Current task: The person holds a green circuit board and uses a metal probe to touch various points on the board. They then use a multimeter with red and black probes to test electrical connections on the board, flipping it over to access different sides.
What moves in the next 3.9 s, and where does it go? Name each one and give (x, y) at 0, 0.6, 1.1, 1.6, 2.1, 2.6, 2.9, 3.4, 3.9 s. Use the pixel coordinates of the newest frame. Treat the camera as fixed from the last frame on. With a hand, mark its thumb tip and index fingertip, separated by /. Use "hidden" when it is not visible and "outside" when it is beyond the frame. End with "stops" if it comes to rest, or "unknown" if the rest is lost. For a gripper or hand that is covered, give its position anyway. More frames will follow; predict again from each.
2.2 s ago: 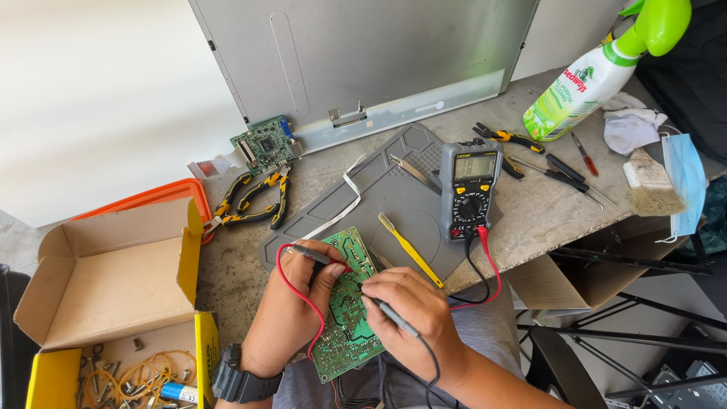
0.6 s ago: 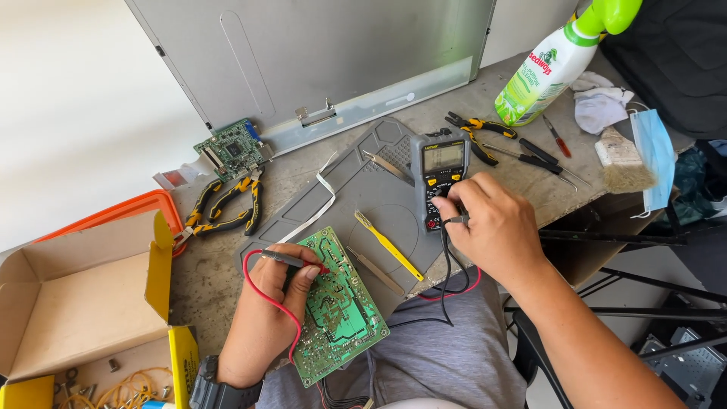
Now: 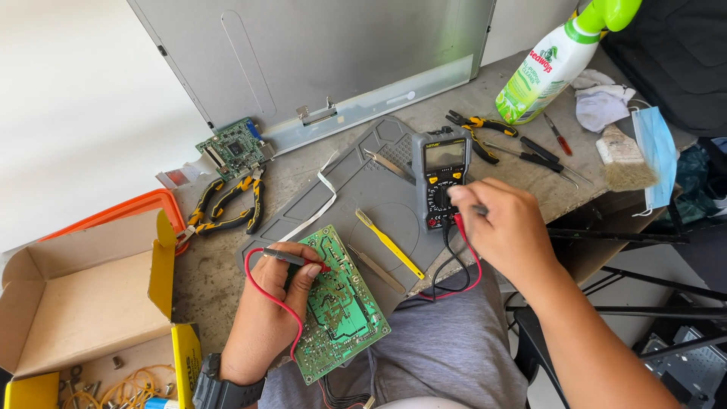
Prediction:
green and white circuit board: (335, 304) (319, 306) (319, 306) (321, 306) (320, 305) (322, 308) (317, 306) stops
multimeter probe with red lead: (293, 259) (292, 258) (292, 259) (291, 259) (291, 259) (292, 260) (290, 260) (240, 299) (225, 310)
multimeter probe with black lead: (477, 209) (379, 307) (371, 311) (364, 309) (362, 310) (365, 313) (378, 304) (412, 291) (363, 332)
left hand: (314, 265)/(314, 263) (311, 266)/(311, 263) (311, 266)/(311, 263) (312, 268)/(313, 264) (311, 266)/(311, 266) (313, 267)/(312, 263) (310, 267)/(309, 264) (263, 300)/(272, 313) (246, 316)/(264, 294)
right hand: (459, 192)/(452, 196) (351, 298)/(346, 291) (343, 297)/(338, 292) (338, 291)/(338, 289) (337, 289)/(337, 291) (337, 295)/(337, 293) (348, 294)/(346, 286) (384, 272)/(368, 269) (341, 340)/(330, 279)

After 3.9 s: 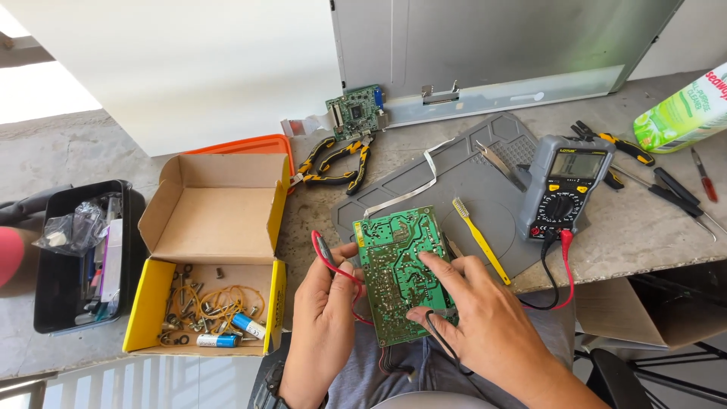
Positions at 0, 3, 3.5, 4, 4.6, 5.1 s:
green and white circuit board: (406, 275) (502, 289) hidden hidden (430, 272) (425, 274)
multimeter probe with red lead: (327, 254) (402, 288) (400, 285) (380, 263) (359, 251) (353, 270)
multimeter probe with black lead: (443, 315) hidden hidden hidden (529, 294) (518, 299)
left hand: (346, 265)/(361, 251) (414, 295)/(427, 318) (417, 292)/(428, 308) (391, 274)/(407, 274) (367, 259)/(381, 252) (372, 267)/(387, 257)
right hand: (418, 316)/(422, 255) (593, 303)/(459, 284) unknown

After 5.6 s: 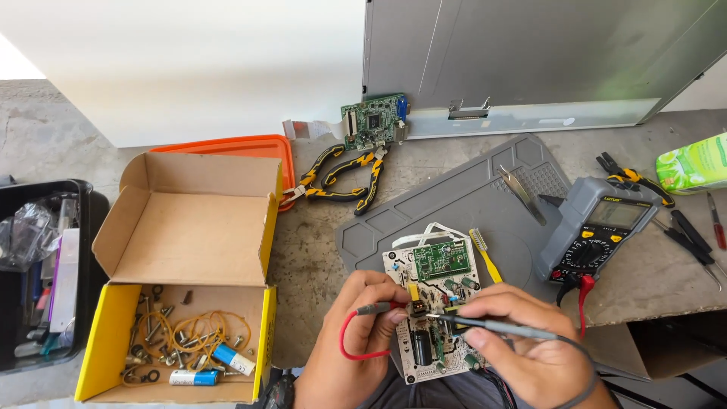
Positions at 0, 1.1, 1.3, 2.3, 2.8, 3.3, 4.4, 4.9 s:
green and white circuit board: (437, 309) (430, 305) (431, 305) (448, 300) (452, 305) (440, 314) stops
multimeter probe with red lead: (381, 308) (393, 307) (395, 308) (400, 308) (394, 304) (386, 300) stops
multimeter probe with black lead: (494, 326) (463, 315) (464, 315) (467, 323) (467, 325) (587, 357) (608, 301) (628, 303)
left hand: (399, 307)/(405, 295) (401, 304)/(406, 302) (404, 304)/(406, 301) (417, 302)/(412, 301) (414, 293)/(409, 300) (409, 295)/(405, 296) stops
right hand: (474, 334)/(466, 315) (442, 309)/(436, 302) (441, 307)/(436, 302) (455, 312)/(452, 311) (461, 320)/(460, 318) (589, 340)/(550, 328) (604, 263)/(610, 251) (629, 272)/(624, 253)

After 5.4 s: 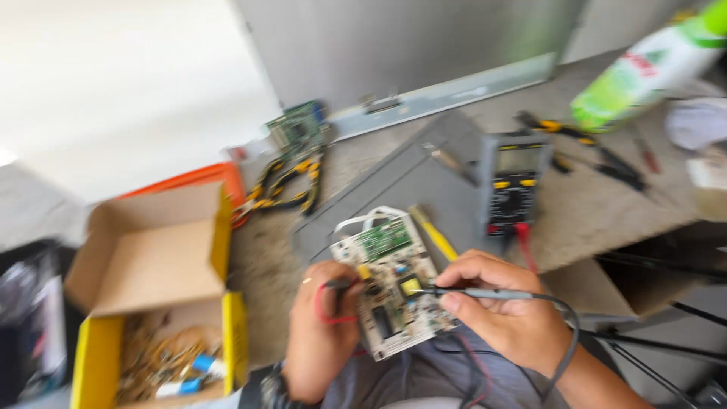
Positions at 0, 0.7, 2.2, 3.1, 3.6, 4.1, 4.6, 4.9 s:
green and white circuit board: (394, 286) (376, 286) (377, 271) (372, 275) (372, 274) (382, 276) (387, 288) (381, 293)
multimeter probe with red lead: (341, 284) (336, 285) (330, 294) (339, 294) (339, 294) (333, 287) (333, 285) (313, 290)
multimeter probe with black lead: (477, 293) (420, 277) (396, 278) (396, 282) (396, 280) (397, 279) (486, 299) (410, 393)
left hand: (353, 283)/(355, 282) (341, 279)/(344, 281) (351, 280)/(345, 285) (348, 297)/(336, 294) (347, 299)/(336, 293) (354, 278)/(350, 282) (345, 285)/(345, 284) (331, 291)/(328, 287)
right hand: (449, 293)/(441, 285) (393, 283)/(399, 269) (378, 282)/(387, 273) (379, 281)/(385, 276) (378, 280)/(387, 277) (379, 280)/(386, 276) (464, 288)/(450, 291) (382, 366)/(387, 341)

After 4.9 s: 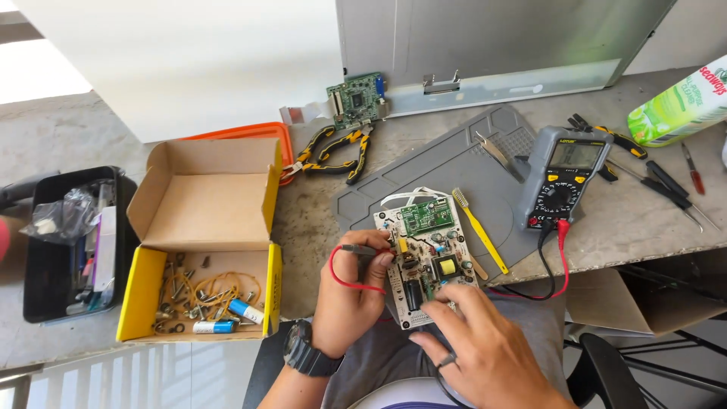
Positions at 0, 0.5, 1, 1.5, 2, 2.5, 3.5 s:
green and white circuit board: (429, 262) (430, 266) (444, 275) (400, 273) (392, 283) (401, 268) (406, 267)
multimeter probe with red lead: (366, 250) (364, 250) (344, 253) (315, 259) (335, 246) (339, 248) (374, 245)
multimeter probe with black lead: (446, 360) (496, 301) (543, 293) (409, 389) (462, 329) (496, 292) (484, 271)
left hand: (383, 254)/(380, 249) (381, 256)/(382, 251) (372, 259)/(365, 254) (342, 269)/(337, 261) (359, 252)/(352, 246) (365, 254)/(357, 246) (399, 249)/(393, 245)
right hand: (420, 333)/(429, 309) (466, 299)/(477, 265) (489, 287)/(481, 251) (378, 348)/(382, 319) (434, 320)/(436, 280) (467, 279)/(452, 266) (458, 260)/(457, 259)

